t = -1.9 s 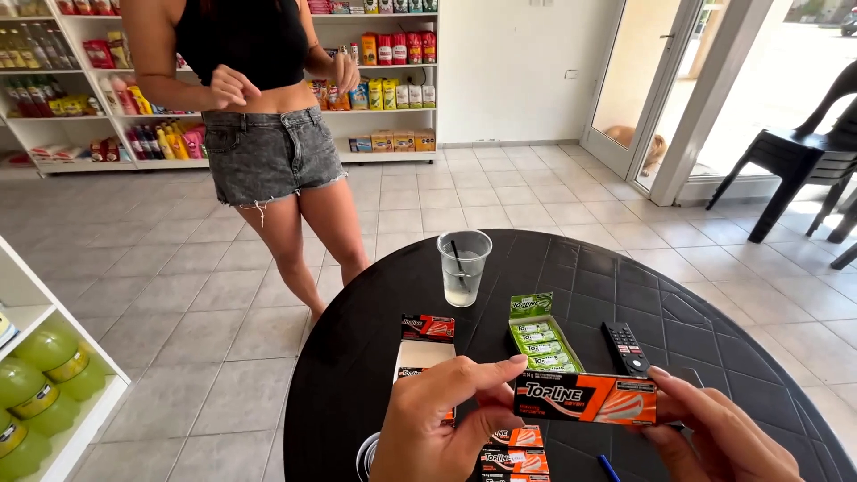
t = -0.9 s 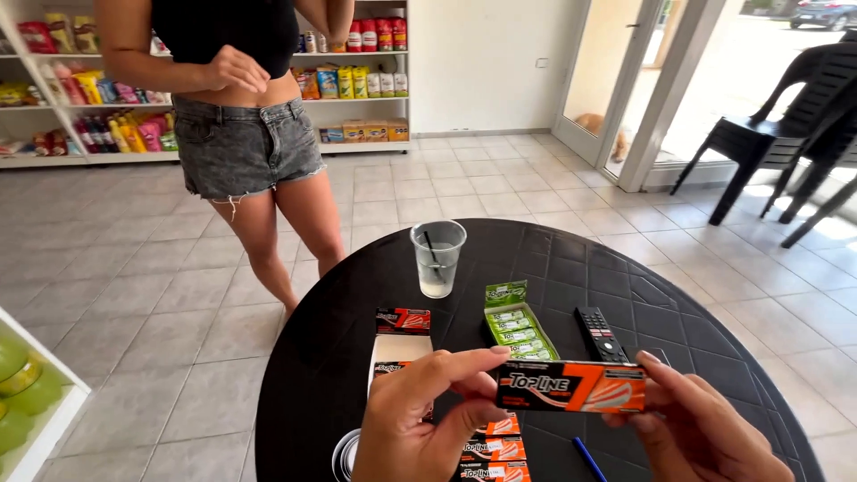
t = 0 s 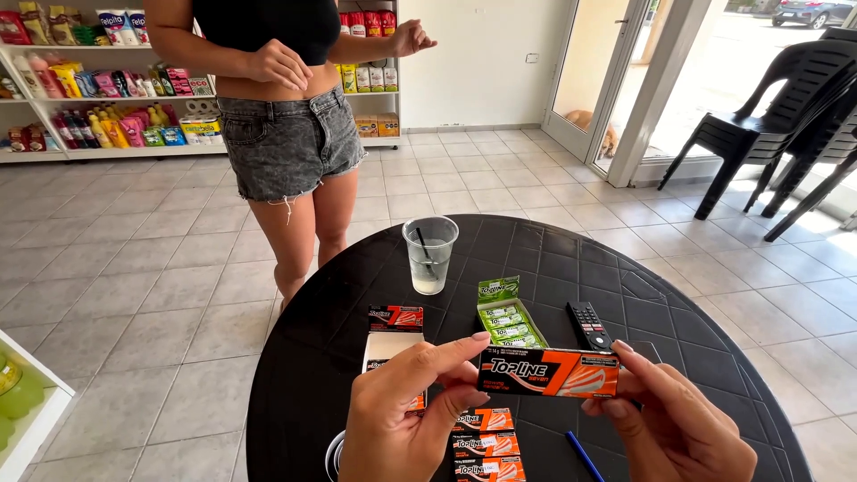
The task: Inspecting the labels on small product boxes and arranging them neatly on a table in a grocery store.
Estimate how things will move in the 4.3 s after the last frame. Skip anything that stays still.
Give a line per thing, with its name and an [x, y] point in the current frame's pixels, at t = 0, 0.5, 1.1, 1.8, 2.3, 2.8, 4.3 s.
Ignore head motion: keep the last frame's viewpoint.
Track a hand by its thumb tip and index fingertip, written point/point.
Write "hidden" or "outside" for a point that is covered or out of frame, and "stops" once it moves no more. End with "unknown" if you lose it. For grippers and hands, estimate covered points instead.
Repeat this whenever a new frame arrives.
orange and black Topline gum pack: [548, 372] [540, 371] [535, 393] [549, 394] [525, 343] [535, 352] [545, 363]
left hand: [481, 383]/[482, 343] [482, 380]/[484, 335] [524, 393]/[537, 359] [542, 428]/[527, 369] unknown
right hand: [603, 395]/[623, 344] [593, 406]/[615, 354] [543, 415]/[548, 377] [576, 434]/[592, 357] [547, 373]/[561, 325] [563, 382]/[570, 331] [575, 391]/[597, 326]

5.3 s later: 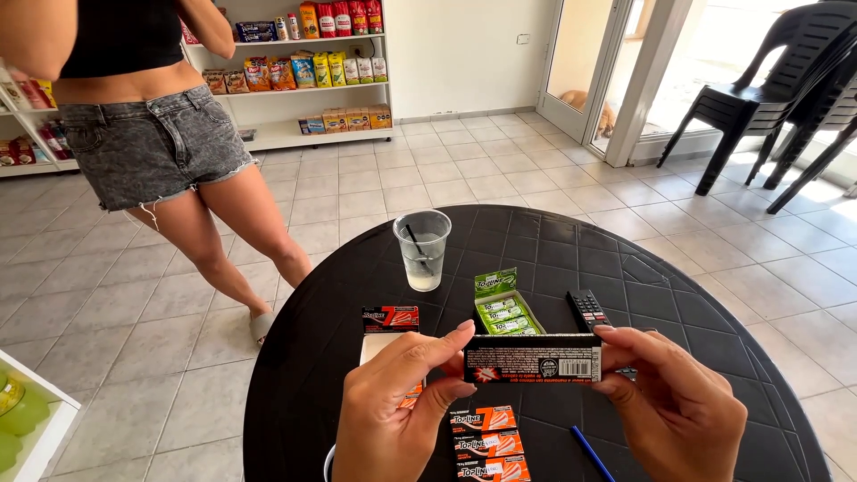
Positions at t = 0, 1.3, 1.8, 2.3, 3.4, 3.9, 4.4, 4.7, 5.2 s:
orange and black Topline gum pack: [533, 360] [548, 381] [554, 388] [555, 386] [548, 386] stops
left hand: [470, 373]/[471, 328] [478, 389]/[478, 351] [481, 394]/[476, 356] [480, 393]/[478, 352] [478, 400]/[470, 353] stops
right hand: [596, 373]/[606, 330] [611, 394]/[613, 346] [616, 408]/[625, 349] [626, 409]/[633, 353] [614, 405]/[627, 349] [614, 404]/[628, 345] stops

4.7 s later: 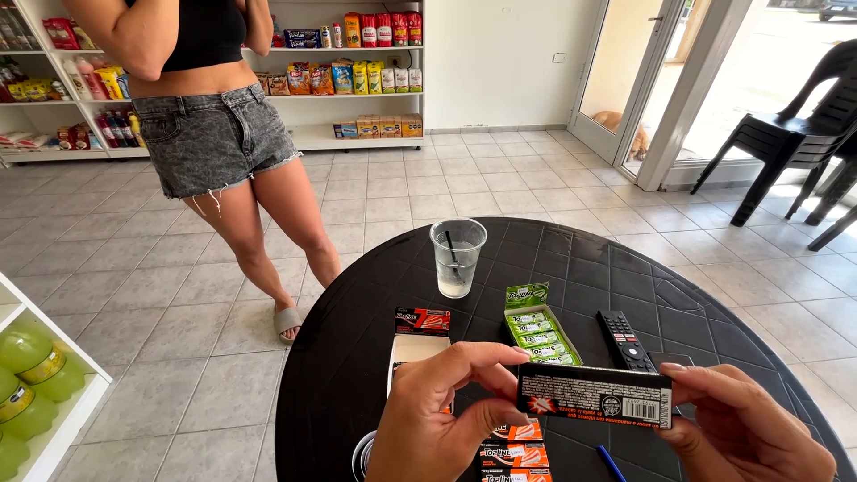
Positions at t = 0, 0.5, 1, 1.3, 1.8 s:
orange and black Topline gum pack: [593, 395] [592, 392] [587, 377] [584, 367] [583, 365]
left hand: [532, 405]/[522, 361] [529, 402]/[521, 359] [525, 389]/[518, 346] [516, 373]/[520, 338] [527, 378]/[524, 331]
right hand: [658, 422]/[672, 363] [653, 421]/[668, 362] [647, 414]/[666, 349] [634, 400]/[657, 341] [639, 393]/[656, 343]

